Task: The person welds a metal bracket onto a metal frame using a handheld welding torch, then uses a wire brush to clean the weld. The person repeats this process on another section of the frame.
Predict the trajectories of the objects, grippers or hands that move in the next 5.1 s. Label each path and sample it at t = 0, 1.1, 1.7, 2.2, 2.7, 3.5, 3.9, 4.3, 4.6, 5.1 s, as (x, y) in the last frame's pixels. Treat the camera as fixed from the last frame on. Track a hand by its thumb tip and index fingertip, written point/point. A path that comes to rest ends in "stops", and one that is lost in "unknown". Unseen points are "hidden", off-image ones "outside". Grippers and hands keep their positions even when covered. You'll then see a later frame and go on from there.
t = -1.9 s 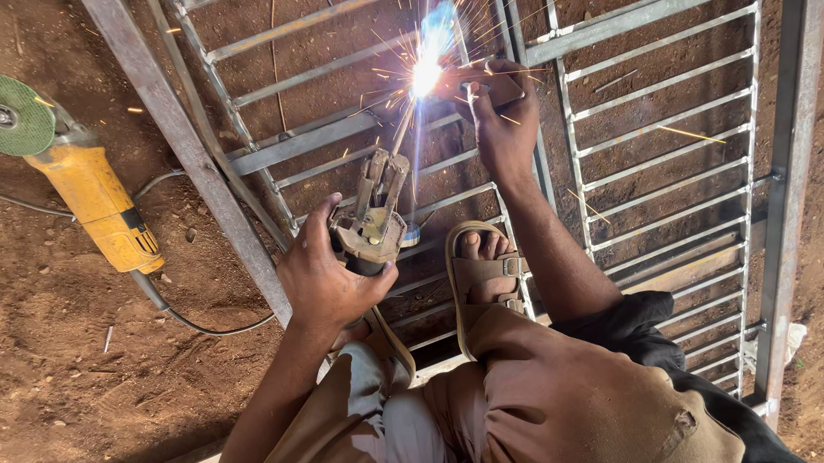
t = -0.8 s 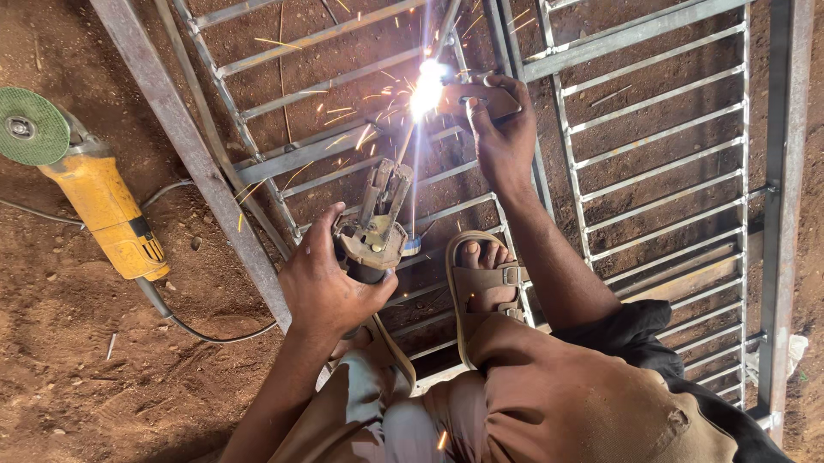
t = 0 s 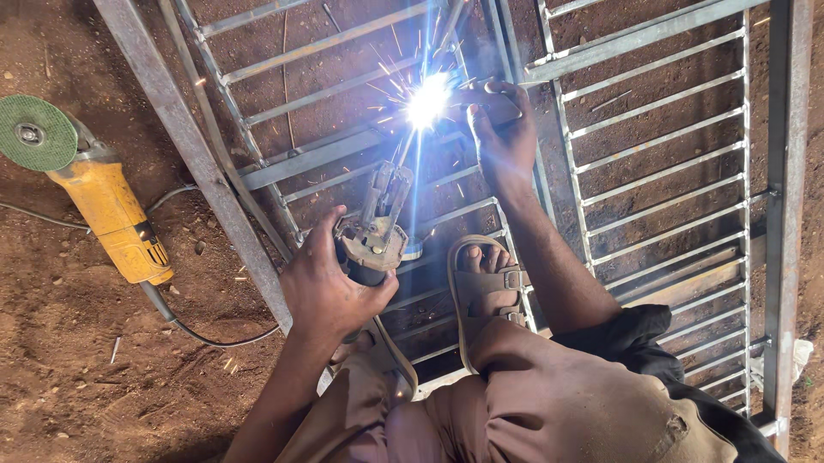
welding electrode holder: (376, 237) (316, 247) (320, 247) (377, 221) stops
slotted metal bracket with attached rod: (463, 100) (450, 104) (449, 88) (449, 102) (448, 102) (460, 102) (457, 102) (464, 102) stops
left hand: (390, 272)/(338, 207) (350, 258)/(286, 222) (361, 260)/(292, 219) (399, 243)/(343, 189) (400, 239)/(346, 184) (399, 244)/(342, 187) stops
right hand: (471, 107)/(487, 85) (463, 123)/(471, 80) (514, 70)/(503, 77) (505, 96)/(494, 99) stops

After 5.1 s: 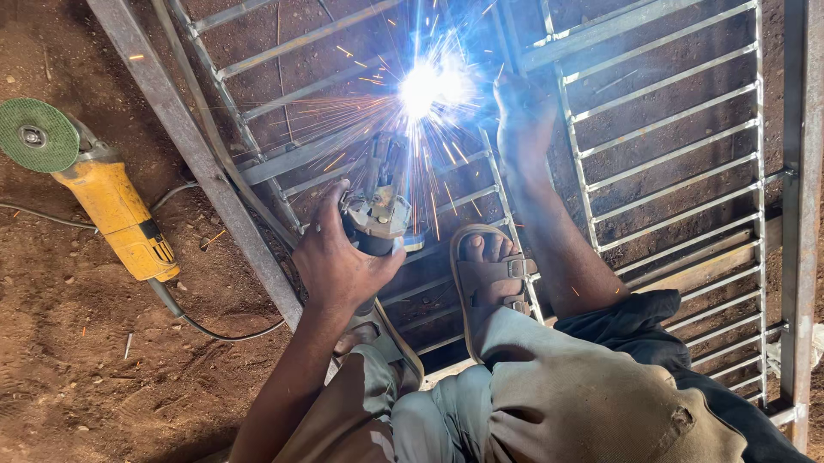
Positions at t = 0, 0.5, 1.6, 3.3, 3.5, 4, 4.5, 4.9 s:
welding electrode holder: (379, 213) (379, 213) (380, 216) (248, 279) (236, 299) (163, 402) (186, 379) (185, 367)
left hand: (398, 239)/(340, 180) (396, 240)/(343, 179) (397, 243)/(347, 180) (292, 278)/(171, 262) (297, 295)/(198, 280) (168, 382)/(155, 388) (196, 355)/(194, 369) outside
right hand: (500, 79)/(497, 79) (502, 82)/(496, 78) (501, 82)/(495, 74) outside (660, 35)/(649, 19) (545, 74)/(541, 64) (503, 95)/(498, 85) (483, 96)/(478, 85)

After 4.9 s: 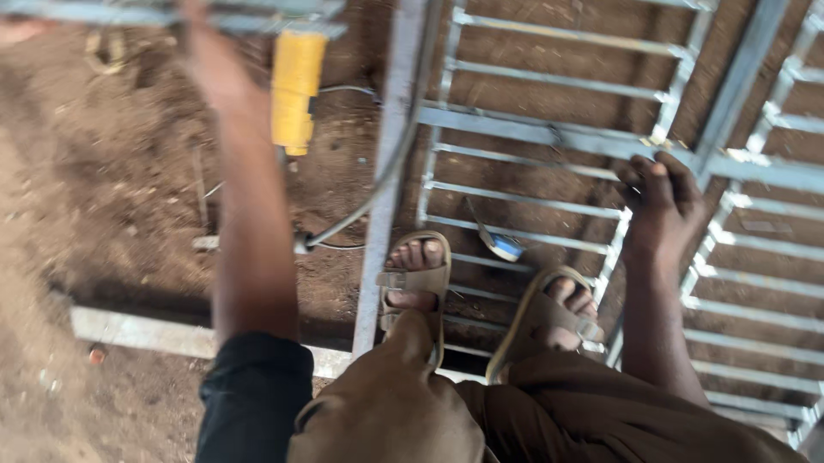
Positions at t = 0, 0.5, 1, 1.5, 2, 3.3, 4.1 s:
blue tape measure: (505, 247) (505, 247) (505, 247) (505, 247) (505, 247) (469, 217) (509, 261)
short steel rod: (167, 22) (400, 36) (537, 173) (546, 152) stops
short steel rod: (167, 6) (391, 24) (543, 163) (577, 125) (568, 85) hidden (559, 88)
left hand: (189, 2)/(192, 28) (412, 121)/(402, 113) (507, 178)/(514, 163) (513, 144)/(505, 127) (520, 101)/(518, 90) (454, 225)/(448, 202) (244, 61)/(234, 47)
right hand: (657, 170)/(656, 157) (637, 187)/(634, 176) (658, 220)/(663, 210) (633, 201)/(637, 189) (596, 215)/(596, 205) outside (519, 239)/(500, 232)

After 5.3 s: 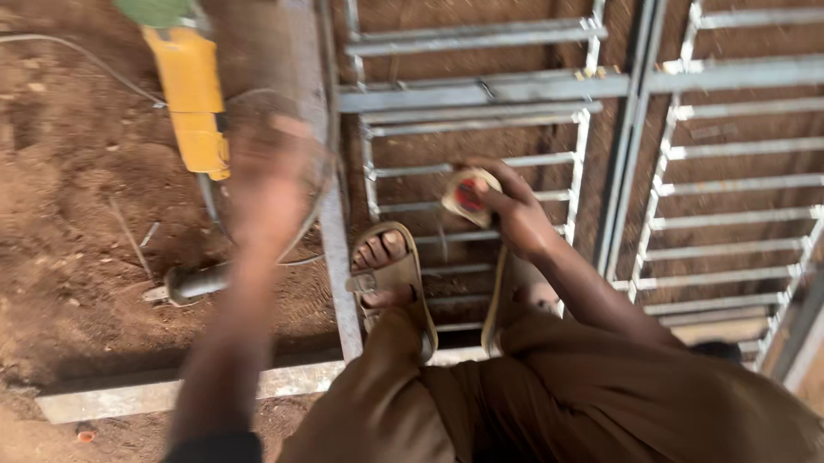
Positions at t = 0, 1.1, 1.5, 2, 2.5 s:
blue tape measure: (471, 195) (443, 182) (457, 205) (386, 162) (419, 113)
flat slotted metal plate: (264, 84) (513, 165) (508, 171) (563, 166) (496, 163)
left hand: (285, 144)/(292, 141) (429, 189)/(430, 164) (445, 184)/(446, 183) (403, 162)/(384, 153) (426, 111)/(414, 94)
right hand: (483, 184)/(467, 167) (516, 155)/(492, 162) (473, 192)/(470, 184) (529, 159)/(537, 157) (502, 190)/(497, 179)

